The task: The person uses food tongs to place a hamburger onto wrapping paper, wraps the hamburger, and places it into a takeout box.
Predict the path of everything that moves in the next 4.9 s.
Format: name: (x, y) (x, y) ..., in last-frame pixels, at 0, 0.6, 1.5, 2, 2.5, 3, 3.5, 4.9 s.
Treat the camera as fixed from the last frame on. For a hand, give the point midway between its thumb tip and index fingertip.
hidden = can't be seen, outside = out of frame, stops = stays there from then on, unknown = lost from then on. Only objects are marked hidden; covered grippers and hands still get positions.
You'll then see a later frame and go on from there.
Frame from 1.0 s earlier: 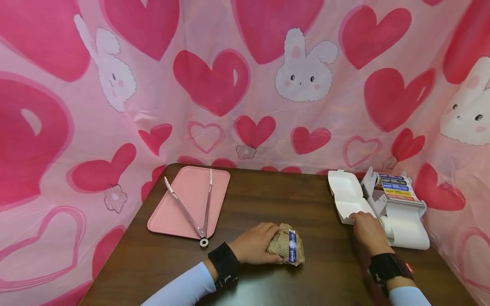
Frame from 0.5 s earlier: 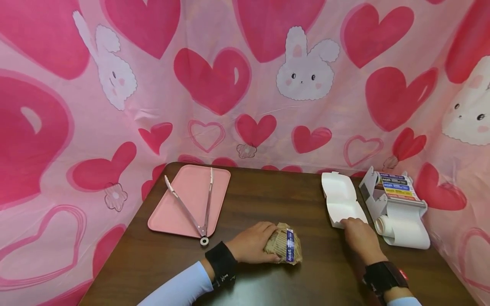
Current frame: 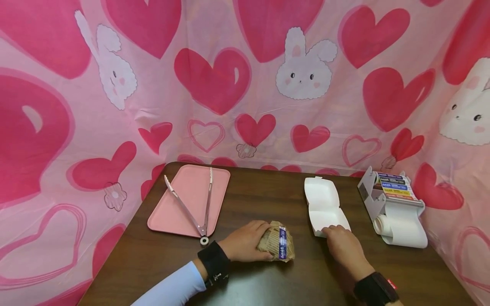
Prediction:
paper-wrapped hamburger with blue label: (276, 241) (264, 241) (250, 243) (246, 245) (244, 245) (238, 244) (236, 242) (288, 244)
white clamshell takeout box with red print: (325, 207) (308, 221) (291, 227) (287, 225) stops
left hand: (270, 244) (257, 242) (242, 244) (239, 246) (235, 244) (223, 234) (224, 233) (277, 241)
right hand: (325, 239) (306, 259) (284, 270) (279, 266) (256, 258) (244, 248) (242, 245) (300, 244)

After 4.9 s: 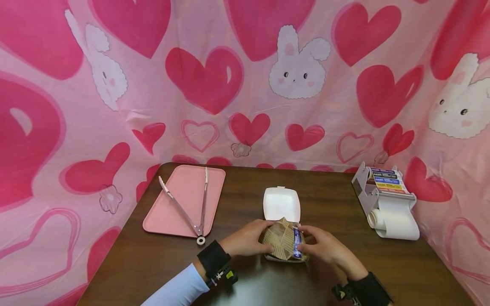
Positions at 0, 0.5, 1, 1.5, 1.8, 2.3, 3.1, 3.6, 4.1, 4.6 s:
left hand: (273, 238) (268, 238) (270, 238) (270, 238) (269, 238) (270, 241) (271, 239) (264, 228) (262, 199) (266, 192)
right hand: (295, 241) (300, 244) (298, 244) (297, 244) (297, 243) (294, 245) (293, 246) (300, 232) (300, 204) (299, 197)

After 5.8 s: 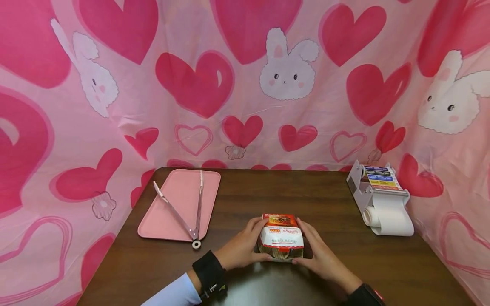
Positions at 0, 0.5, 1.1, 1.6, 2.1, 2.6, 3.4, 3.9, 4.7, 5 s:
white clamshell takeout box with red print: (281, 236) (280, 232) (278, 230) (277, 227) stops
left hand: (268, 240) (266, 231) (263, 226) (260, 222) stops
right hand: (292, 241) (290, 232) (291, 229) (292, 227) (293, 227) (286, 222) (284, 219) stops

